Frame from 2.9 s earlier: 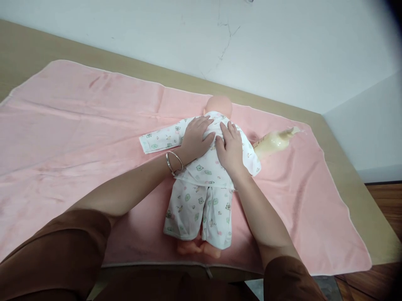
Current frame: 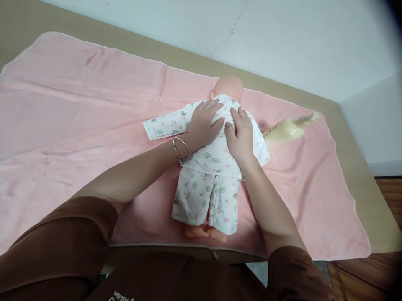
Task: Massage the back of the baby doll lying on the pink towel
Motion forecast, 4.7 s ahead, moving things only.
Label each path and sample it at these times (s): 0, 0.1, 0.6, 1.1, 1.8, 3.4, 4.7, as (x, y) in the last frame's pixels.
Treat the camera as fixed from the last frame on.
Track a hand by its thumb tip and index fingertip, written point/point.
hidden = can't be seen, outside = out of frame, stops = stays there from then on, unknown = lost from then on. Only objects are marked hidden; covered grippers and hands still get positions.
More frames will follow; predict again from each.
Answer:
left hand: (226, 117)/(223, 105) (227, 117)/(223, 105) (226, 120)/(221, 101) (222, 121)/(218, 102) (287, 105)/(299, 113) (235, 71)/(269, 83) (221, 105)/(227, 107)
right hand: (228, 122)/(230, 108) (228, 122)/(230, 108) (230, 124)/(231, 114) (228, 124)/(231, 109) (301, 112)/(316, 97) (189, 201)/(236, 125) (208, 135)/(206, 126)

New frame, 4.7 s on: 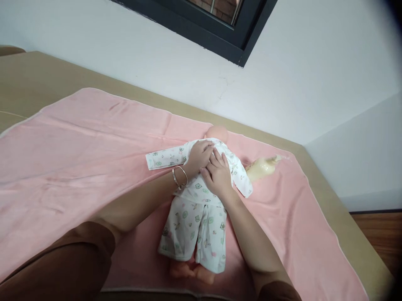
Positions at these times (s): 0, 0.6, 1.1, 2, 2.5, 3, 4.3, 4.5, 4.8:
right hand: (201, 168)/(200, 161) (203, 170)/(211, 152) (209, 165)/(208, 150) stops

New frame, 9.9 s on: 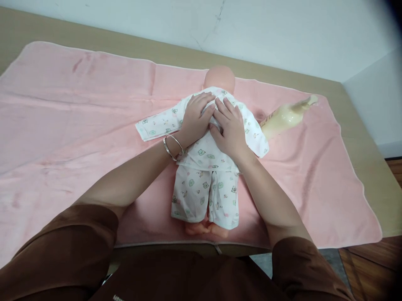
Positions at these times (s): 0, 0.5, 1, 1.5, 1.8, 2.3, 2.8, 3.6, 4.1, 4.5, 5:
left hand: (216, 103)/(220, 97) (216, 103)/(219, 99) (216, 103)/(218, 99) (216, 102)/(219, 99) (214, 103)/(216, 97) (211, 107)/(210, 95) stops
right hand: (211, 125)/(207, 107) (212, 125)/(206, 107) (209, 123)/(206, 107) (212, 125)/(207, 106) (213, 125)/(216, 101) (227, 122)/(233, 106) (221, 120)/(228, 102) (219, 120)/(225, 104) (220, 120)/(225, 102) (212, 126)/(212, 101) (213, 125)/(215, 102)

